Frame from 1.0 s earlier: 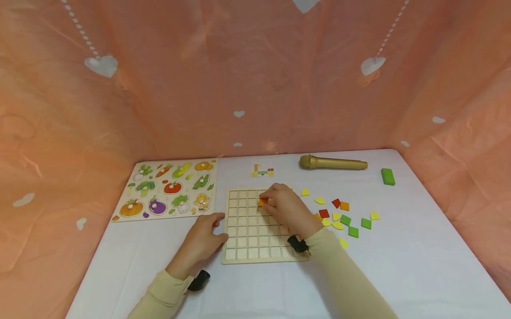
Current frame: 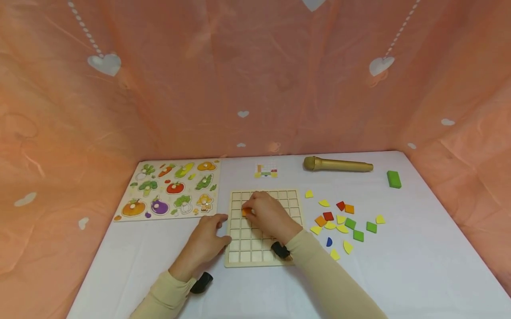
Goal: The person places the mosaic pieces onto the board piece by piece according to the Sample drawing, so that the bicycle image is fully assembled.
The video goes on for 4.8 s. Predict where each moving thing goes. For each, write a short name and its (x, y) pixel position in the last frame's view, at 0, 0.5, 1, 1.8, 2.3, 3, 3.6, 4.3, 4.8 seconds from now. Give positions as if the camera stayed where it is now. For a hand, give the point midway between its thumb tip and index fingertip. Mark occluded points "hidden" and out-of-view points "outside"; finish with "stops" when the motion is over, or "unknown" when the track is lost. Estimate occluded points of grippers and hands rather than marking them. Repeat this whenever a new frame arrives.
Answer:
orange square tile: (350, 209) (350, 209) (350, 209) (350, 209) (350, 209) (349, 207) (336, 205) (277, 208) (249, 219)
right hand: (240, 213) (240, 213) (241, 213) (243, 211) (305, 209) (344, 209) (330, 206) (273, 209) (244, 220)

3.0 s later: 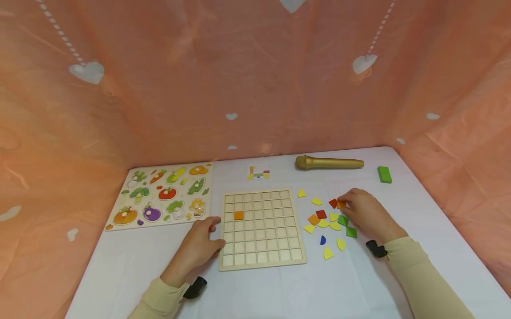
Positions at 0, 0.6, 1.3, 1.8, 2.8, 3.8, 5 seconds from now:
orange square tile: (341, 205) (329, 203) (269, 209) (242, 222) (238, 223) stops
right hand: (336, 207) (323, 205) (265, 210) (237, 223) (233, 226) (233, 225) (309, 222)

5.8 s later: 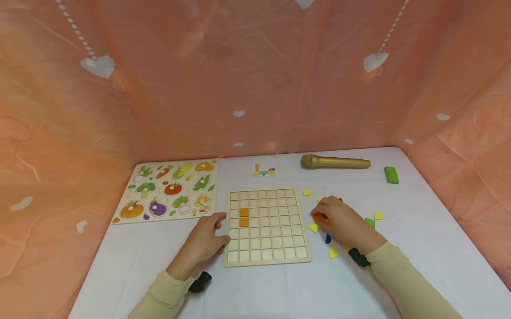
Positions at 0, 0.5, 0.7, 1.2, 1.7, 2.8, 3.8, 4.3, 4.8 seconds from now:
orange square tile: (318, 217) (294, 214) (276, 215) (248, 225) (243, 231) stops
right hand: (311, 220) (289, 216) (271, 216) (242, 229) (238, 234) (238, 234) (241, 233) (241, 232) (269, 225)

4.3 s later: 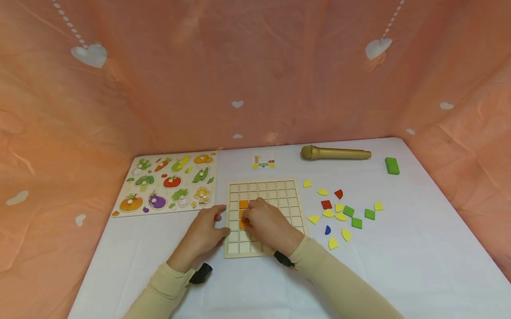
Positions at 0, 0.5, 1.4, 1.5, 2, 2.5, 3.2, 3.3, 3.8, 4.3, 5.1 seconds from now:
yellow quarter-circle tile: (314, 219) (314, 219) (315, 219) (315, 219) (308, 216) (275, 203) (253, 202) stops
right hand: (242, 225) (269, 218) (310, 222) (310, 222) (303, 219) (270, 205) (248, 204) stops

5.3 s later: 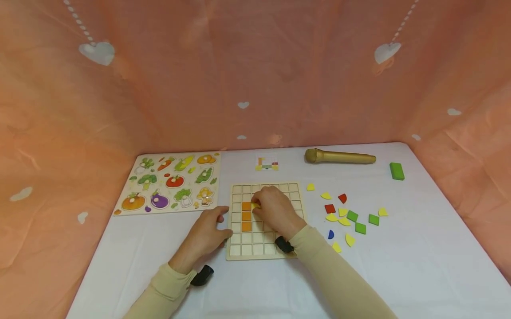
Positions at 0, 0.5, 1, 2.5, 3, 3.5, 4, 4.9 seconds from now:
yellow quarter-circle tile: (311, 187) (311, 187) (311, 187) (310, 191) (276, 209) (240, 232) (235, 238) (235, 239)
right hand: (250, 207) (250, 207) (262, 199) (309, 191) (275, 210) (239, 232) (235, 239) (235, 241)

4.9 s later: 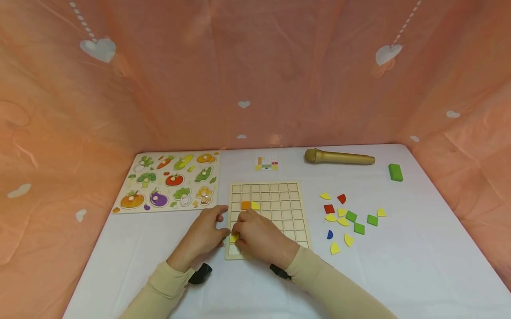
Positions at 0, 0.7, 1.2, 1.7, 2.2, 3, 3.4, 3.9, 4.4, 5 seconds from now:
yellow quarter-circle tile: (342, 213) (342, 213) (342, 213) (342, 213) (342, 213) (342, 213) (342, 213) (342, 213) (338, 209) (280, 218)
right hand: (234, 240) (243, 234) (299, 220) (340, 228) (350, 241) (350, 233) (345, 218) (337, 214) (333, 210) (277, 219)

